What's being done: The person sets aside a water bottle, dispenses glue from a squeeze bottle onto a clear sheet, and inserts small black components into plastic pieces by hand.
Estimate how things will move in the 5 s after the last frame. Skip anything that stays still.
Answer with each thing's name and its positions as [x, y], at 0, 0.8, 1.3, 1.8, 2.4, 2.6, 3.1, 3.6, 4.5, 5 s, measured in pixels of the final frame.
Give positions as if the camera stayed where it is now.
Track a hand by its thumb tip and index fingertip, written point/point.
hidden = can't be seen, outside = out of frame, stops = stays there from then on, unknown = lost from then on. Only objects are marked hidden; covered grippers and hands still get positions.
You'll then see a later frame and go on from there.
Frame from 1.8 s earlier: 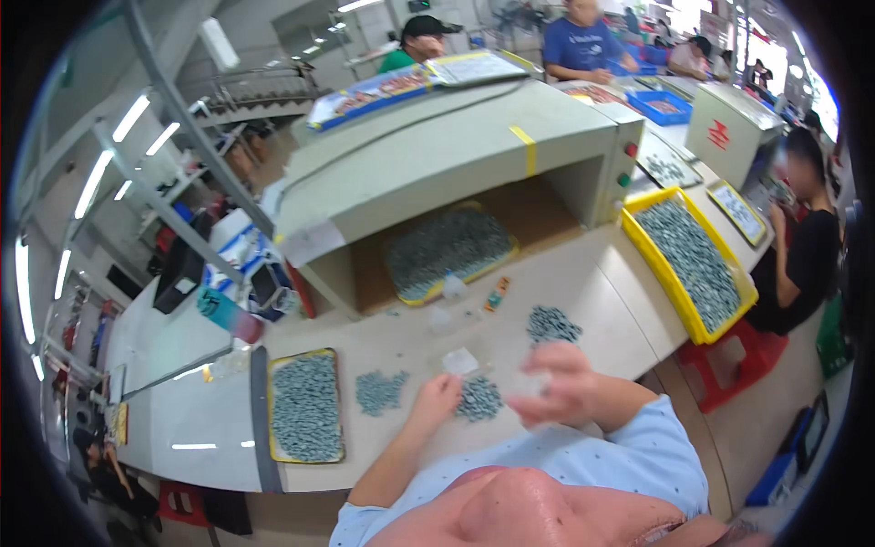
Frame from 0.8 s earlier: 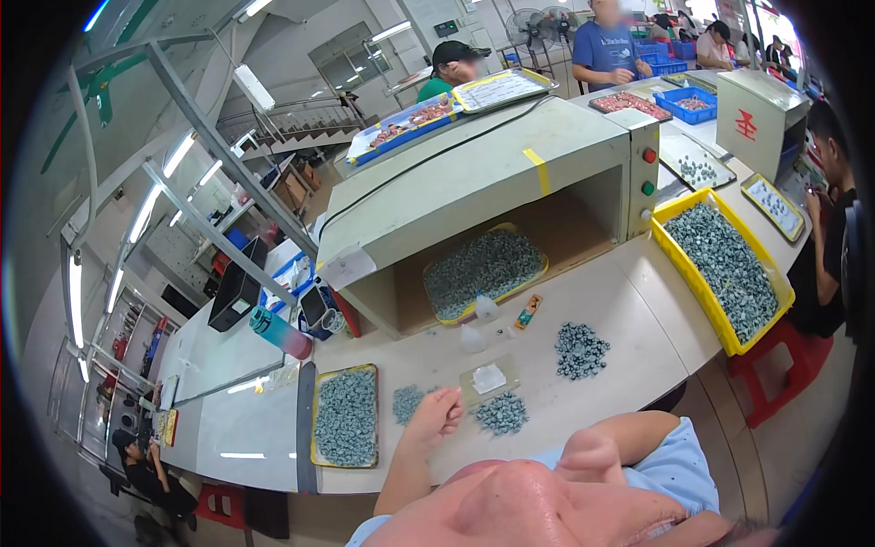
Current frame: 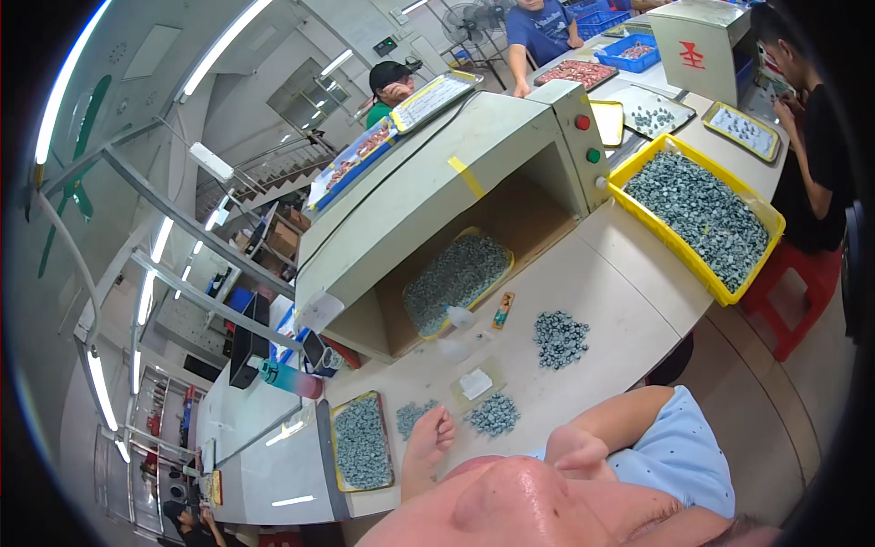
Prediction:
left hand: [440, 407]/[442, 419] [438, 405]/[439, 418] [405, 403]/[407, 414] [377, 405]/[380, 416] [356, 404]/[359, 412] [356, 407]/[360, 412] [369, 410]/[371, 410] unknown
right hand: [527, 503]/[530, 517] [516, 504]/[515, 512] [447, 498]/[443, 508] [391, 500]/[387, 506] [342, 473]/[338, 475] [357, 470]/[354, 465] [418, 381]/[415, 375] [420, 384]/[418, 379] [486, 412]/[491, 418] [459, 383]/[465, 384]

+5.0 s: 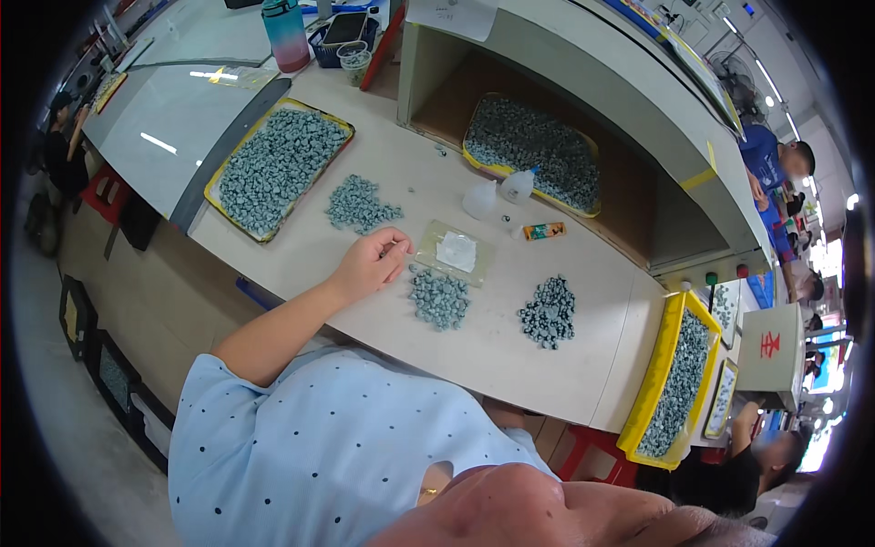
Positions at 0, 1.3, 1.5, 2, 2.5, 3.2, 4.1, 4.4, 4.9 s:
handful of grey-green plastic pieces: hidden [400, 259] [411, 261] [440, 268] [397, 246] [402, 236] [415, 276] [404, 272] [386, 239]
small black and grey component: hidden hidden hidden hidden hidden [498, 261] [453, 249] [430, 245] [411, 241]
left hand: [406, 246]/[409, 254] [414, 256]/[412, 258] [415, 284]/[411, 281] [455, 273]/[454, 268] [410, 236]/[418, 237] [413, 212]/[421, 222] [438, 259]/[447, 264] [428, 251]/[433, 262] [403, 235]/[408, 244]
right hand: [509, 308]/[506, 312] [482, 359]/[491, 353] [470, 391]/[482, 379] [519, 371]/[568, 336] [488, 288]/[505, 266] [496, 268]/[495, 257] [461, 258]/[457, 243] [441, 254]/[435, 241] [421, 247]/[419, 239]

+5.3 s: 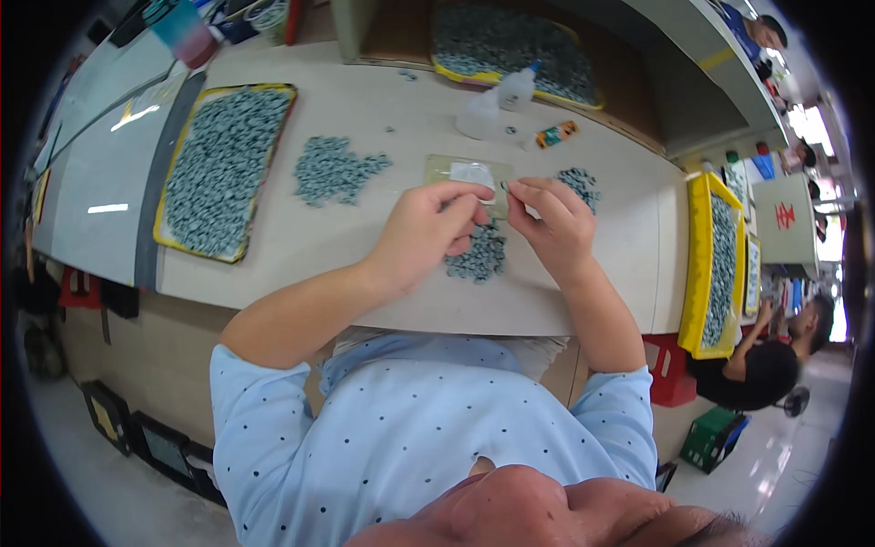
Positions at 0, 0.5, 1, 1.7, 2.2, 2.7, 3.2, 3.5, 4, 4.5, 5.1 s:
handful of grey-green plastic pieces: hidden hidden hidden hidden hidden hidden [472, 235] [466, 225] [456, 209] [445, 193] hidden
small black and grey component: [505, 186] [499, 172] [491, 181] [476, 193] [488, 195] hidden hidden hidden hidden hidden hidden
small black and grey component: hidden hidden hidden hidden hidden hidden [543, 164] [506, 200] [502, 185] [488, 167] [486, 185]
left hand: [479, 200]/[492, 210] [473, 172]/[479, 180] [472, 169]/[465, 198] [471, 174]/[469, 202] [482, 174]/[479, 202] [497, 198]/[490, 227] [493, 196]/[508, 204] [500, 199]/[506, 201] [489, 185]/[495, 190] [475, 182]/[478, 179] [469, 174]/[471, 198]
right hand: [513, 199]/[516, 184] [514, 197]/[507, 174] [498, 190]/[499, 181] [480, 207]/[484, 193] [489, 202]/[494, 197] [563, 173]/[557, 161] [550, 173]/[544, 159] [509, 204]/[506, 189] [509, 194]/[512, 183] [505, 192]/[494, 169] [491, 193]/[495, 186]

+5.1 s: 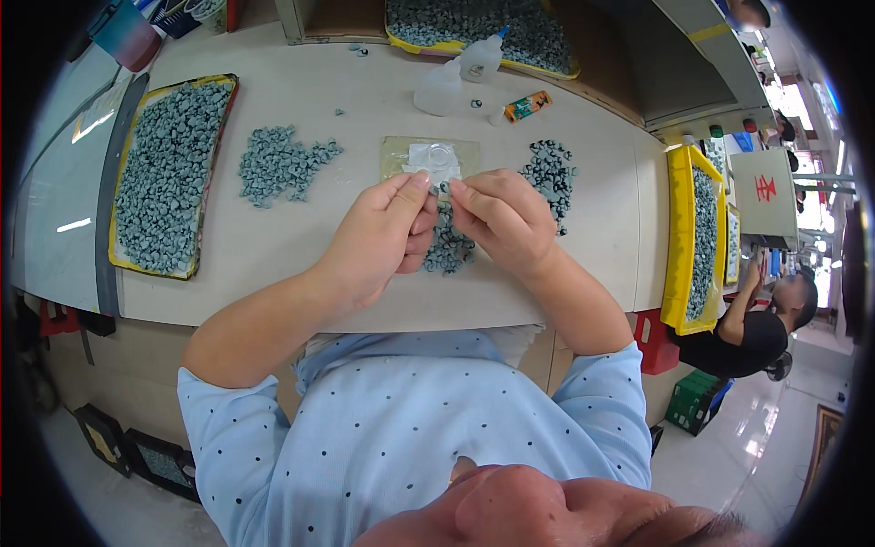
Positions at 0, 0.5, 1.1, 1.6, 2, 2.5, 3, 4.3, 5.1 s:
small black and grey component: hidden hidden hidden hidden [479, 173] [443, 199] [440, 163] [425, 204] hidden
left hand: [422, 174]/[426, 208] [429, 181]/[423, 219] [426, 175]/[430, 220] [448, 185]/[444, 230] [425, 193]/[444, 192] [431, 201]/[443, 202] [424, 202]/[439, 197] [413, 190]/[410, 222] [438, 208]/[434, 238]
right hand: [454, 196]/[458, 190] [444, 210]/[451, 200] [453, 210]/[452, 201] [532, 176]/[526, 162] [489, 185]/[483, 168] [455, 209]/[451, 199] [460, 187]/[450, 166] [434, 214]/[437, 204] [518, 165]/[511, 150]

